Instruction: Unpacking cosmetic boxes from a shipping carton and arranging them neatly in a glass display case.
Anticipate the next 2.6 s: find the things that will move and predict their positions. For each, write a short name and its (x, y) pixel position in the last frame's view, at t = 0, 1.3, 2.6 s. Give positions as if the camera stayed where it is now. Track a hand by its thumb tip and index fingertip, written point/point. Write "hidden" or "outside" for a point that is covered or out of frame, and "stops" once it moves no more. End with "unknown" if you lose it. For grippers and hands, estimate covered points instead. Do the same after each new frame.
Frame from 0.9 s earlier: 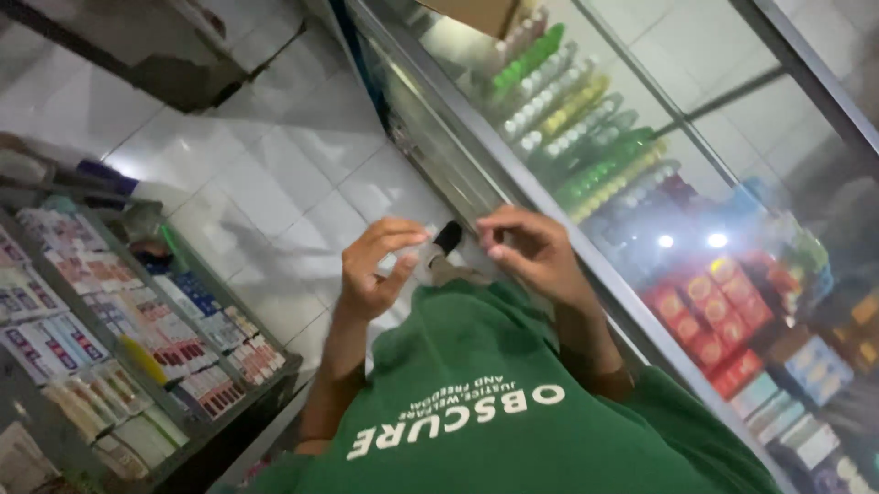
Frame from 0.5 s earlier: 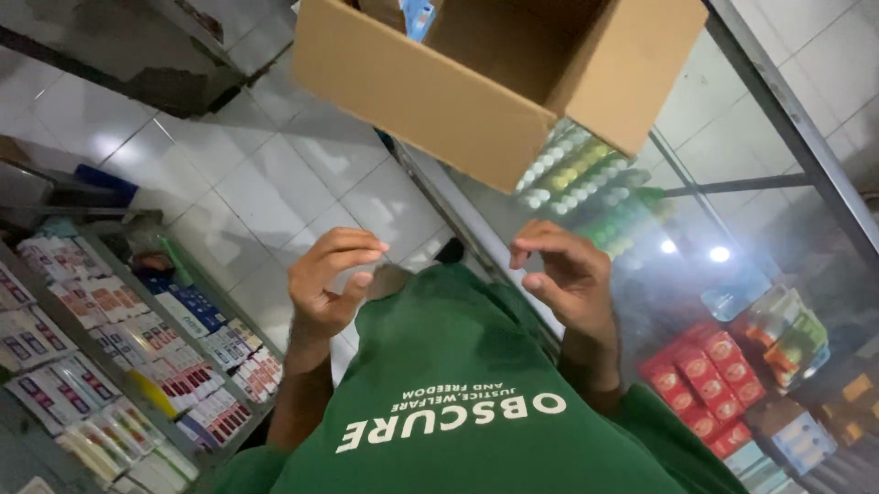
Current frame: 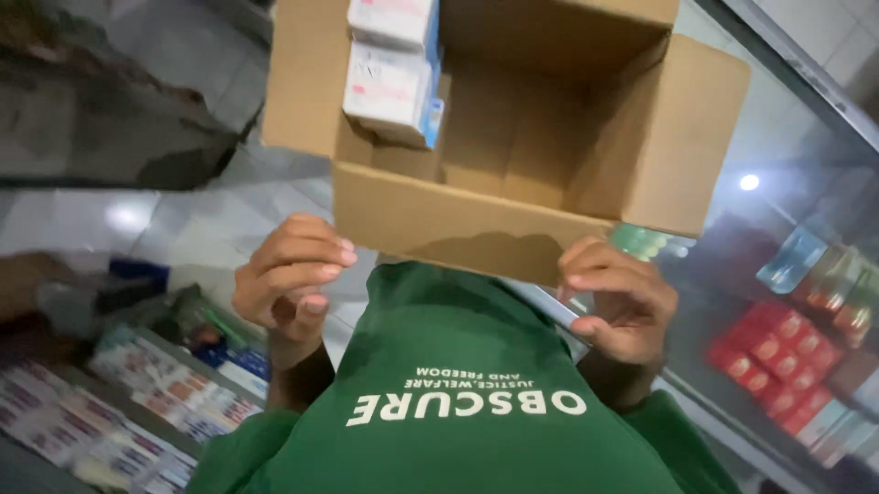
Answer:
white Pixy cosmetic box: (391, 19) (340, 4) (461, 373)
left hand: (321, 304)/(343, 272) (332, 63)/outside (415, 389)/(463, 313)
right hand: (572, 329)/(567, 284) (352, 79)/outside (445, 414)/(519, 349)

